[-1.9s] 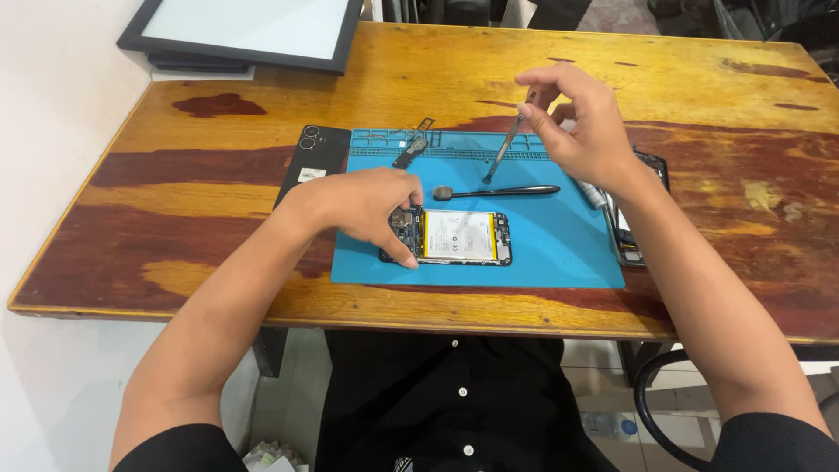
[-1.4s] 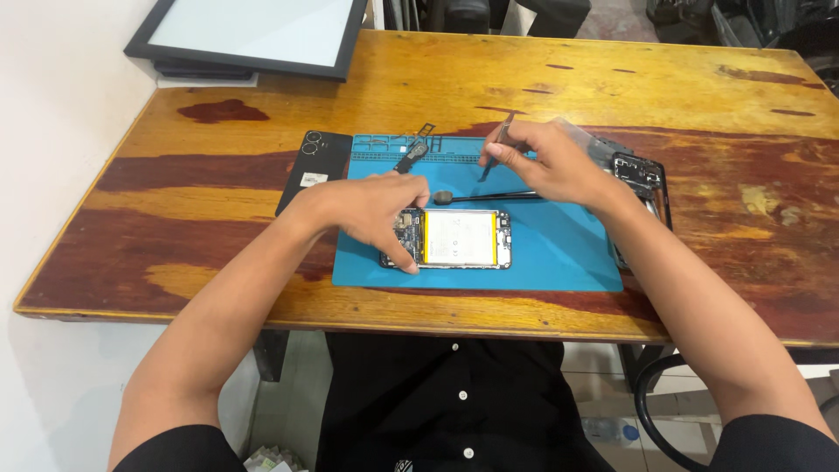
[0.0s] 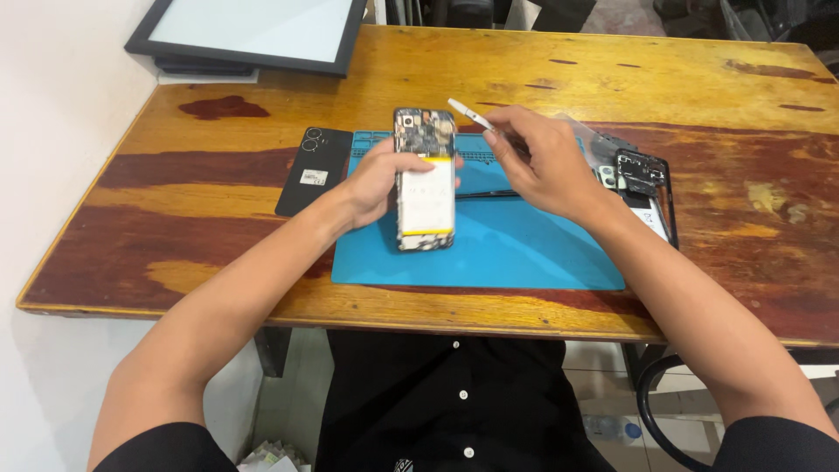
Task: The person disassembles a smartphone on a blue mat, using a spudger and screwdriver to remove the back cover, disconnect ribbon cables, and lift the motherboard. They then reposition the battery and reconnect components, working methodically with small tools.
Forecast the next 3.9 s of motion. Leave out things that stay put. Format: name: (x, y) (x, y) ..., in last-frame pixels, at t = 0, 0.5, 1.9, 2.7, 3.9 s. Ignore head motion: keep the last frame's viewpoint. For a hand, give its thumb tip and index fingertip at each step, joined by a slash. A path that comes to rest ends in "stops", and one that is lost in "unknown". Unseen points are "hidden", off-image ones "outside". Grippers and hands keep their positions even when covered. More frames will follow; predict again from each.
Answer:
opened smartphone with white battery: (425, 180) (422, 183) (394, 211) (394, 214) (399, 219)
thin metal pry tool: (485, 123) (480, 132) (469, 157) (467, 152) (466, 172)
small phone motherboard: (425, 134) (429, 139) (429, 173) (429, 178) (440, 168)
left hand: (426, 163)/(451, 137) (423, 184)/(454, 159) (407, 199)/(426, 203) (407, 201)/(432, 201) (440, 193)/(429, 153)
right hand: (487, 137)/(485, 123) (485, 143)/(478, 128) (488, 174)/(465, 146) (476, 154)/(467, 145) (449, 185)/(453, 197)

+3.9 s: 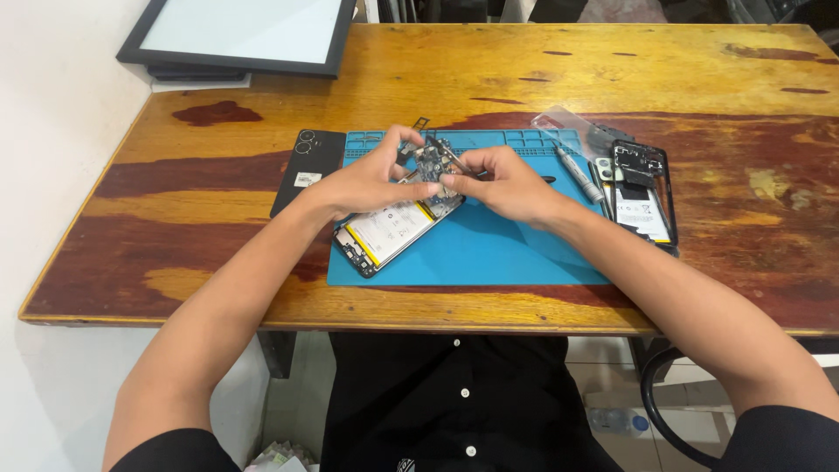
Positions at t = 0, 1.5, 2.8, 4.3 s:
thin metal pry tool: (461, 168) (480, 197) stops
small phone motherboard: (435, 165) (433, 183) stops
left hand: (436, 190)/(424, 150) (435, 185)/(432, 196) stops
right hand: (445, 182)/(449, 194) (488, 200)/(493, 202) (486, 206)/(493, 208) (486, 210)/(496, 213)

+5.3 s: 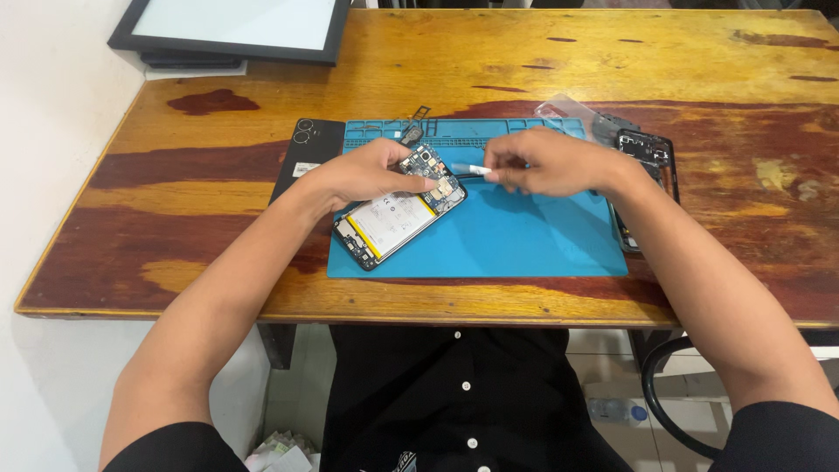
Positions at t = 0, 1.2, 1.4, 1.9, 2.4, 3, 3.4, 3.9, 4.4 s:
opened smartphone with white battery: (397, 212) (401, 214) (400, 212) (408, 217) (415, 218) stops
thin metal pry tool: (482, 170) (510, 194) (512, 191) (526, 188) (526, 188) (526, 188) (526, 188) (526, 188) (516, 194)
small phone motherboard: (434, 178) (513, 222) stops
black-handled cleaning brush: (469, 176) (469, 176) (487, 158) (491, 148) (511, 128) (512, 123) (497, 144) (495, 173) (495, 173)
left hand: (432, 188)/(432, 188) (436, 175)/(442, 158) (444, 224)/(435, 144) (439, 242)/(451, 153) (443, 244)/(447, 130) (426, 250)/(424, 184) (413, 252)/(412, 192) (399, 242)/(432, 189) (402, 246)/(416, 189)
right hand: (484, 179)/(491, 181) (520, 202)/(522, 196) (517, 191)/(515, 190) (511, 163)/(507, 147) (534, 132)/(534, 119) (524, 133)/(526, 120) (503, 154)/(508, 142) (516, 189)/(504, 174) (526, 207)/(520, 190)

